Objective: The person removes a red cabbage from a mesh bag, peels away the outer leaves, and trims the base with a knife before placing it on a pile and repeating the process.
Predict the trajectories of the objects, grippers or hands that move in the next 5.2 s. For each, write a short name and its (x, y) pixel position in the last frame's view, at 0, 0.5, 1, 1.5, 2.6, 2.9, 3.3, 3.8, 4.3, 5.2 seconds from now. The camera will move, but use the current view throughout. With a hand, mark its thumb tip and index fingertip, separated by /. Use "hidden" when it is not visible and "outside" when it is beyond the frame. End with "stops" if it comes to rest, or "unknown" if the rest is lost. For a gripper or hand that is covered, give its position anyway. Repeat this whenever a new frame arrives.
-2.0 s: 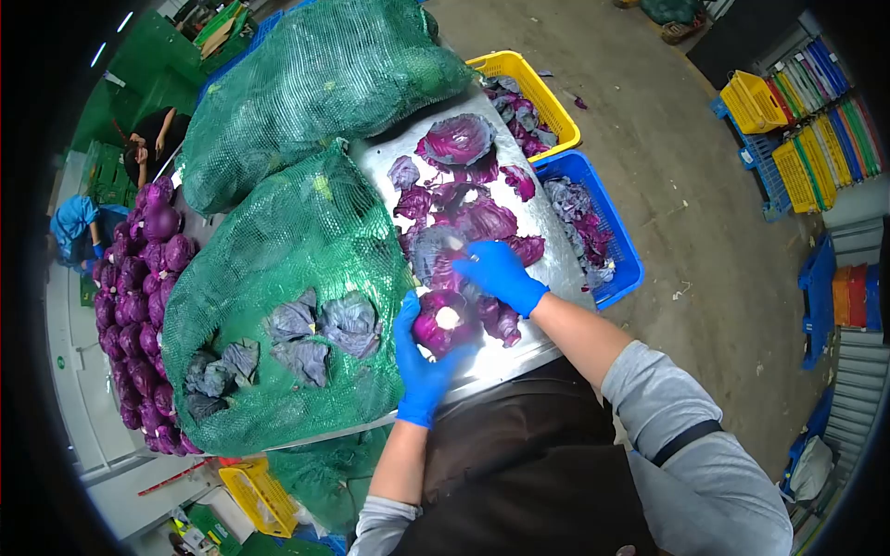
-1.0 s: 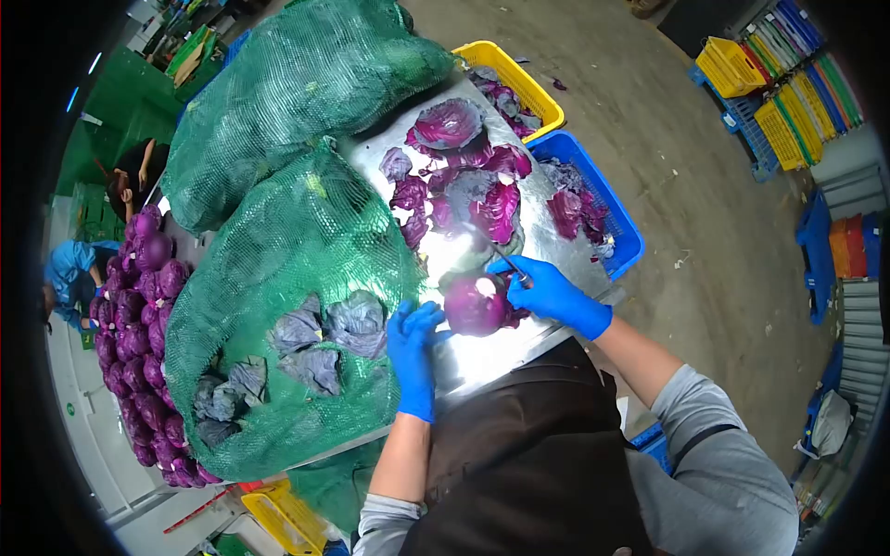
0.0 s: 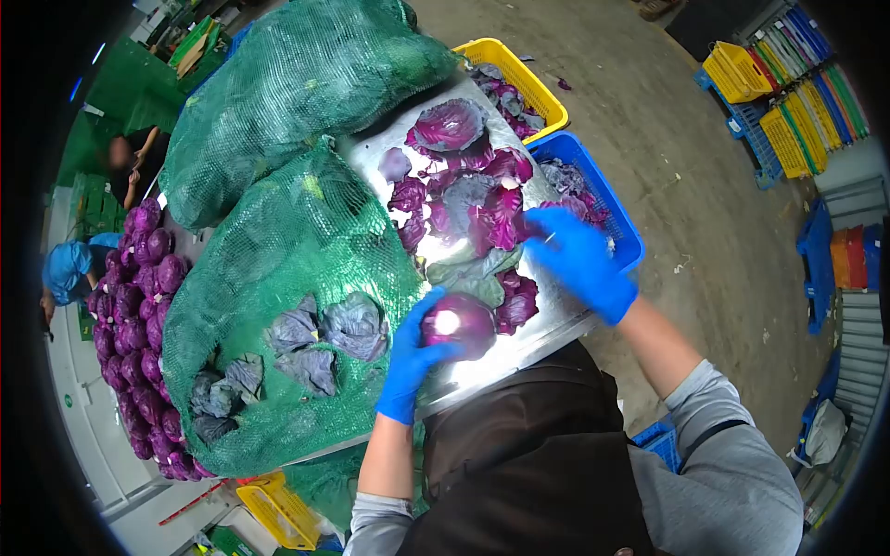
red cabbage: (458, 327) (454, 309) (475, 316) (457, 320) (453, 307) (446, 314) (466, 316) (462, 307) (460, 290) (432, 309)
curved knife: (533, 231) (460, 295) hidden hidden (480, 247) (487, 296) (474, 290) (456, 307) (460, 283) (443, 305)
purple cabbage leaf: (523, 227) (558, 222) stops
left hand: (451, 340)/(438, 294) (489, 322)/(436, 286) (497, 338)/(451, 288) (494, 349)/(430, 294) (467, 353)/(408, 287) (453, 324)/(424, 291) (487, 328)/(447, 288) (472, 315)/(427, 283) (484, 302)/(435, 268) (461, 322)/(400, 291)
right hand: (531, 254)/(531, 224) (480, 318)/(485, 279) (470, 268)/(476, 267) (479, 306)/(480, 278) (469, 298)/(463, 281) (474, 309)/(468, 283) (489, 308)/(492, 260) (480, 319)/(480, 271) (481, 301)/(483, 258) (464, 317)/(474, 246)

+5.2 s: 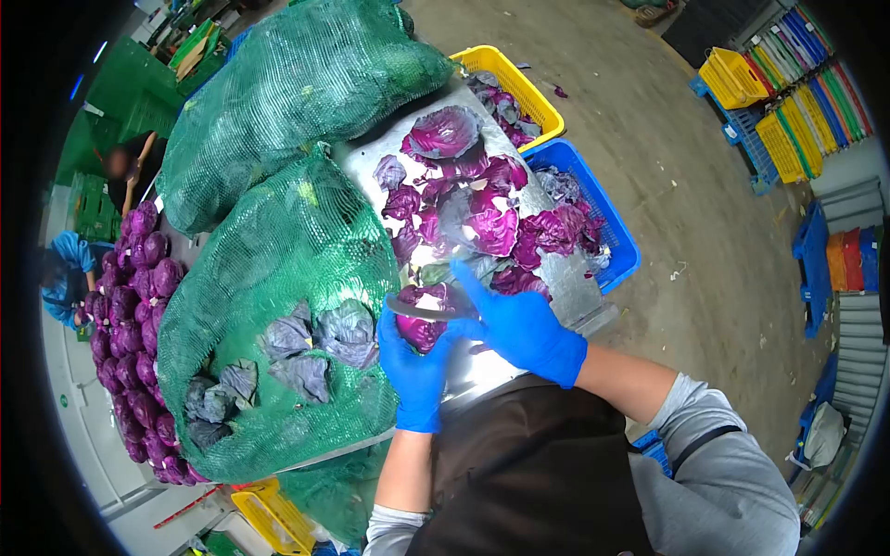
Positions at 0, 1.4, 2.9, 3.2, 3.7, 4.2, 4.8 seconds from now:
red cabbage: (426, 317) (413, 323) (411, 308) (426, 316) (436, 331) (436, 326) (411, 331)
curved knife: (437, 313) (520, 268) (479, 272) (428, 296) (446, 296) (499, 255) (423, 304)
left hand: (454, 331)/(394, 299) (388, 338)/(396, 315) (367, 335)/(385, 299) (412, 339)/(400, 302) (458, 345)/(407, 306) (430, 334)/(406, 301) (368, 334)/(400, 302)
right hand: (457, 325)/(468, 254) (513, 280)/(505, 264) (458, 325)/(440, 263) (449, 337)/(438, 278) (469, 337)/(458, 296) (479, 300)/(468, 280) (444, 338)/(438, 280)

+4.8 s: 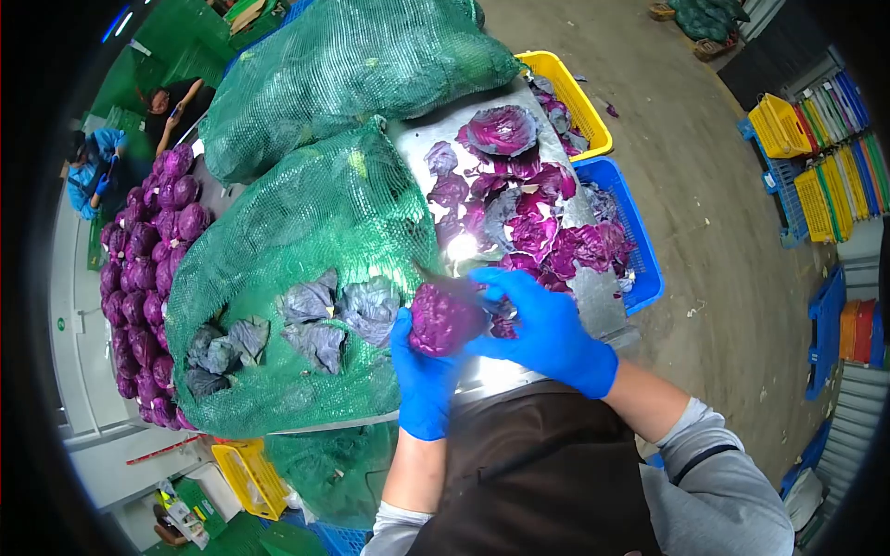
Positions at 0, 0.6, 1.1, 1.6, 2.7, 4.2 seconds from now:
red cabbage: (445, 318) (418, 321) (331, 344) (239, 384) hidden hidden
curved knife: (466, 293) (509, 215) (554, 256) (492, 225) (502, 296) (491, 293)
pile of loose cabbage leaves: (526, 215) (512, 220) (541, 175) (500, 138) stops
left hand: (400, 314)/(437, 287) (379, 310)/(426, 288) (311, 345)/(344, 313) (226, 381)/(237, 347) (142, 335)/(155, 319) (325, 271)/(328, 255)
right hand: (480, 331)/(485, 273) (513, 259)/(525, 232) (532, 227)/(528, 231) (480, 230)/(479, 235) (488, 303)/(487, 308) (477, 308)/(474, 315)

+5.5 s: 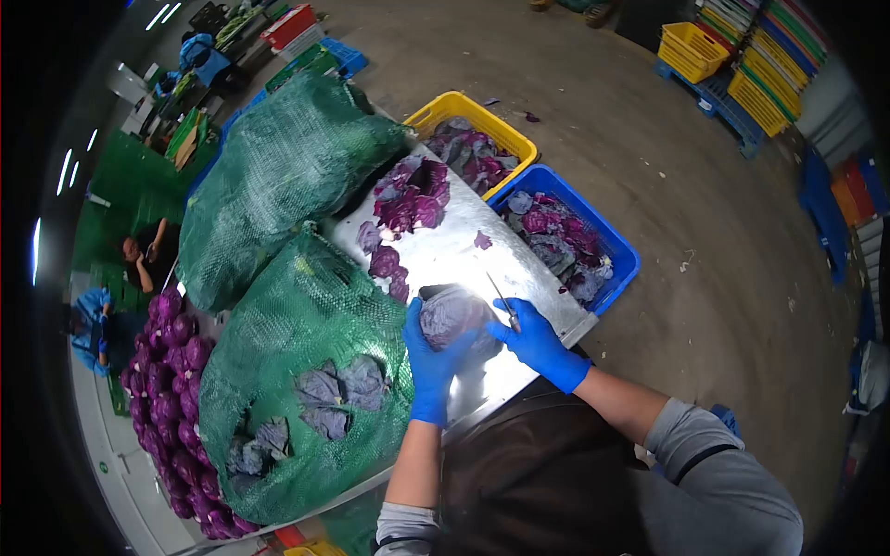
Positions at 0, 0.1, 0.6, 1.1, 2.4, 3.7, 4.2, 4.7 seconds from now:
red cabbage: (452, 320) (455, 316) (462, 307) (469, 314) (477, 306) (497, 309) (493, 316) (484, 332)
curved knife: (503, 302) (509, 312) (509, 310) (509, 308) (502, 288) (485, 234) (475, 288) (544, 242)
left hand: (470, 335)/(419, 303) (472, 331)/(421, 299) (484, 326)/(428, 290) (492, 331)/(433, 303) (508, 318)/(440, 293) (509, 328)/(458, 291) (511, 346)/(452, 296) (500, 357)/(450, 313)
right hand: (492, 323)/(498, 308) (502, 321)/(506, 306) (504, 326)/(511, 319) (507, 320)/(498, 293) (497, 306)/(493, 282) (503, 267)/(501, 258) (495, 296)/(500, 273) (550, 272)/(551, 260)

